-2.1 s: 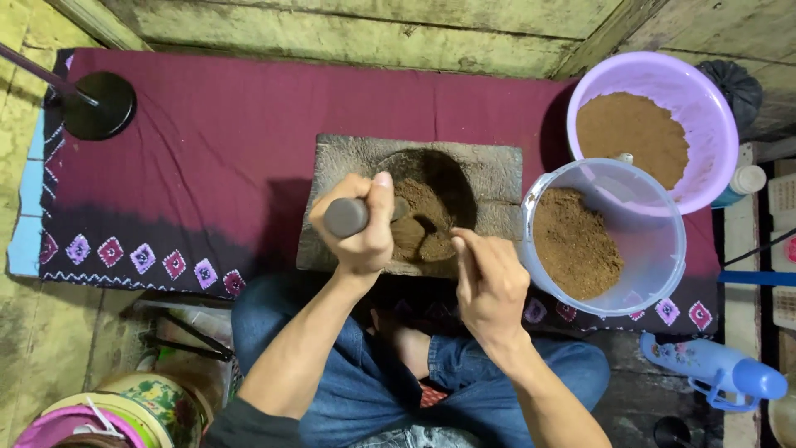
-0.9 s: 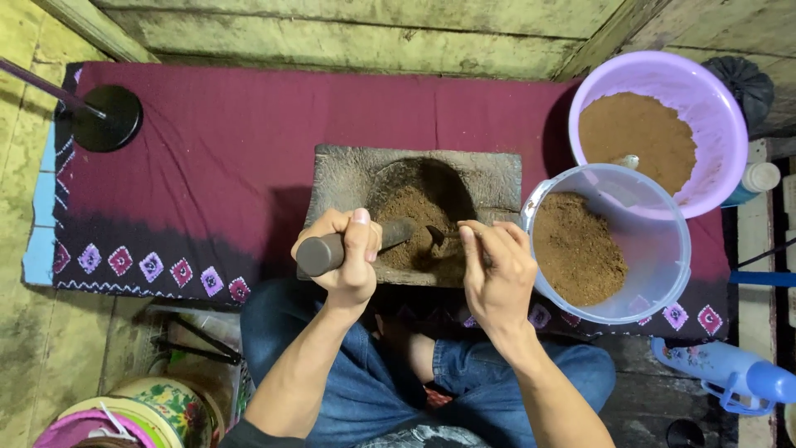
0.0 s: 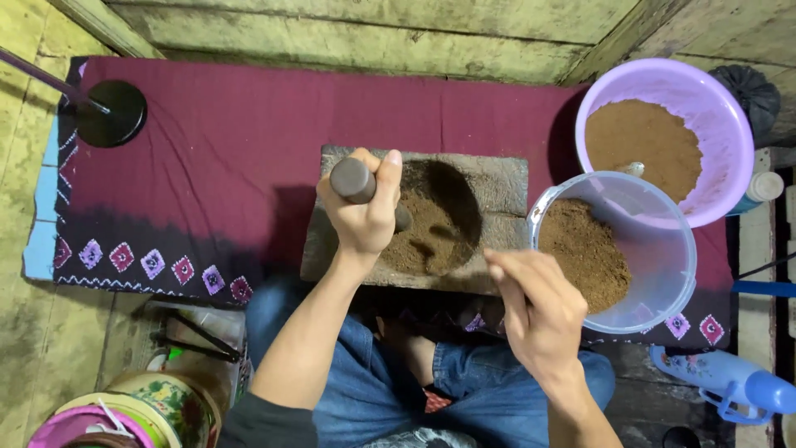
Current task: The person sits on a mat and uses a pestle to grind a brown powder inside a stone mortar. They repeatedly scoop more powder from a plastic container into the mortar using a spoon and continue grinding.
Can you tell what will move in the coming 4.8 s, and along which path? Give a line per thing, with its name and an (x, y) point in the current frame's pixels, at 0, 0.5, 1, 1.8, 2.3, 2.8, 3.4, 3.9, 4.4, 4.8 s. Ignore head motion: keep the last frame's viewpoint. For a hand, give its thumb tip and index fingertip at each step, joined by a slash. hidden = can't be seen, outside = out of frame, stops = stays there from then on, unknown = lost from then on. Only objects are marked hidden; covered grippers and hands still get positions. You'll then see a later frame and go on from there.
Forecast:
dark cylindrical pestle: (376, 199) (330, 240) (386, 225) (364, 267) (351, 251) (387, 233) (352, 268) (377, 223) (369, 268) (363, 236)
metal spoon: (488, 259) (438, 239) (459, 209) (451, 234) (444, 257) (449, 211) (459, 225) (462, 211) (450, 219) (467, 236)
left hand: (393, 152)/(384, 197) (329, 207)/(330, 260) (412, 194)/(401, 233) (365, 236)/(366, 279) (365, 217)/(365, 264) (403, 205)/(394, 244) (370, 239)/(356, 293) (395, 188)/(385, 229) (382, 244)/(371, 286) (378, 199)/(370, 239)
right hand: (490, 267)/(478, 258) (444, 245)/(439, 237) (464, 229)/(457, 218) (458, 237)/(450, 235) (452, 253)/(449, 252) (458, 217)/(451, 210) (457, 218)/(451, 222) (471, 216)/(467, 212) (453, 223)/(451, 220) (471, 228)/(469, 226)

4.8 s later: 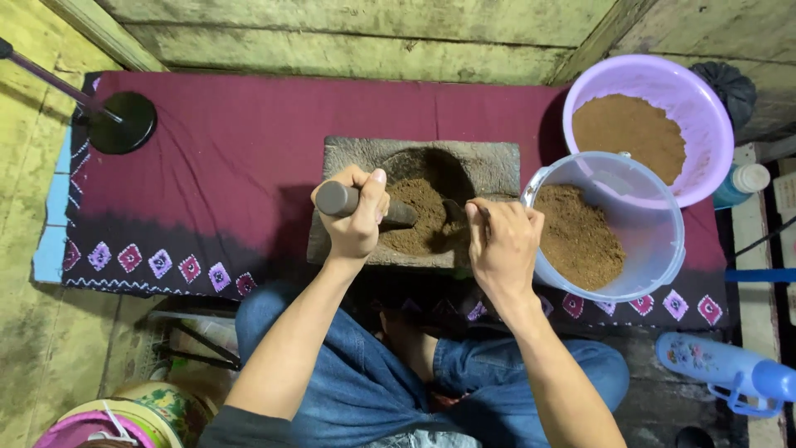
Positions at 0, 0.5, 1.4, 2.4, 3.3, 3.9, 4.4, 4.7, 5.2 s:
dark cylindrical pestle: (369, 207) (392, 204) (375, 201) (386, 122) (393, 127) (412, 122) (408, 129) (400, 136) (405, 127)
metal spoon: (468, 212) (463, 214) (465, 208) (475, 207) (476, 207) (486, 208) (498, 211) (568, 222) (595, 216)
left hand: (383, 171)/(376, 210) (437, 205)/(419, 212) (415, 185)/(388, 217) (429, 64)/(402, 111) (415, 76)/(401, 98) (441, 80)/(426, 101) (435, 77)/(419, 108) (423, 83)/(407, 114) (429, 65)/(404, 110)
right hand: (471, 204)/(469, 203) (465, 205)/(466, 206) (474, 204)/(472, 203) (480, 206)/(480, 204) (480, 210)/(481, 208) (487, 209)/(486, 207) (504, 213)/(499, 204) (580, 226)/(568, 222) (599, 199)/(591, 203)

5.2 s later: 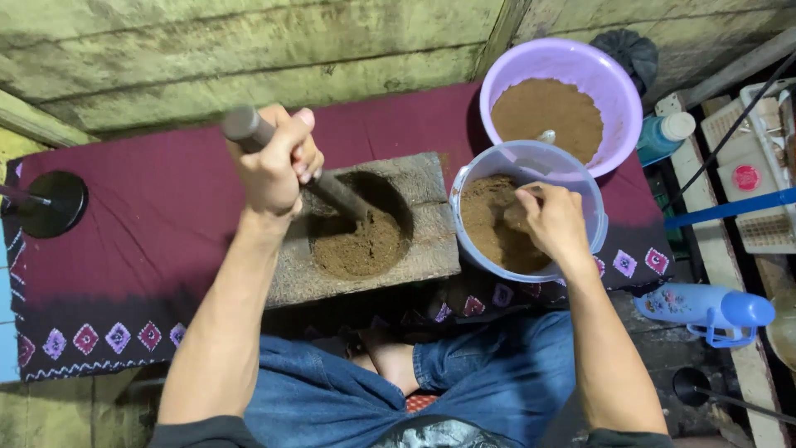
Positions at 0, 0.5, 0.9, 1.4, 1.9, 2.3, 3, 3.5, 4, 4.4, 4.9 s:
dark cylindrical pestle: (305, 172) (326, 180) (335, 188) (311, 200) (295, 215) (291, 217) (331, 211) (323, 227) (313, 231) stops
metal spoon: (524, 208) (518, 209) (523, 207) (542, 194) (471, 188) (418, 218) (464, 210) (431, 258) (446, 238) (445, 236) (456, 231)
left hand: (312, 110)/(299, 156) (330, 125)/(322, 159) (349, 137)/(338, 176) (311, 152)/(302, 188) (287, 169)/(283, 205) (284, 174)/(282, 210) (346, 167)/(346, 201) (327, 187)/(329, 224) (311, 191)/(316, 226) (300, 189)/(304, 225) (304, 192)/(307, 228)
right hand: (522, 191)/(518, 196) (530, 193)/(518, 202) (536, 191)/(523, 199) (568, 175)/(554, 182) (498, 163)/(487, 170) (421, 206)/(418, 207) (484, 233)/(476, 224) (436, 275)/(430, 272) (444, 256)/(442, 249) (448, 264)/(443, 257) (460, 251)/(460, 247)

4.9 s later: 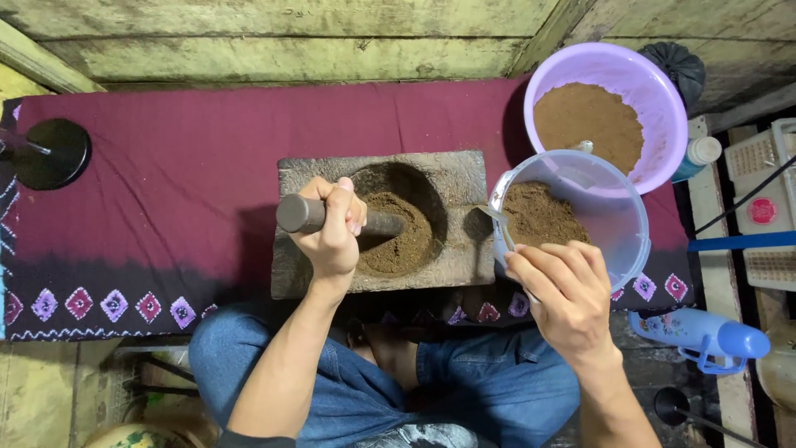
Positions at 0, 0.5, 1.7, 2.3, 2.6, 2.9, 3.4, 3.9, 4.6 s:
dark cylindrical pestle: (348, 220) (346, 219) (345, 223) (346, 226) (344, 225) (345, 228) (336, 235) (386, 211) (368, 234)
metal spoon: (507, 241) (506, 245) (439, 264) (438, 267) (502, 244) (484, 250) (436, 300) (464, 293) (469, 305)
left hand: (346, 180)/(346, 220) (342, 180)/(339, 219) (339, 182)/(340, 222) (339, 184)/(343, 226) (337, 184)/(340, 225) (337, 193)/(338, 228) (335, 186)/(336, 229) (410, 173)/(397, 213) (375, 197)/(372, 234)
right hand: (510, 263)/(509, 259) (512, 269)/(505, 260) (460, 301)/(446, 284) (455, 304)/(441, 289) (502, 259)/(496, 250) (486, 268)/(482, 257) (451, 337)/(443, 319) (471, 338)/(464, 320) (475, 322)/(468, 312)

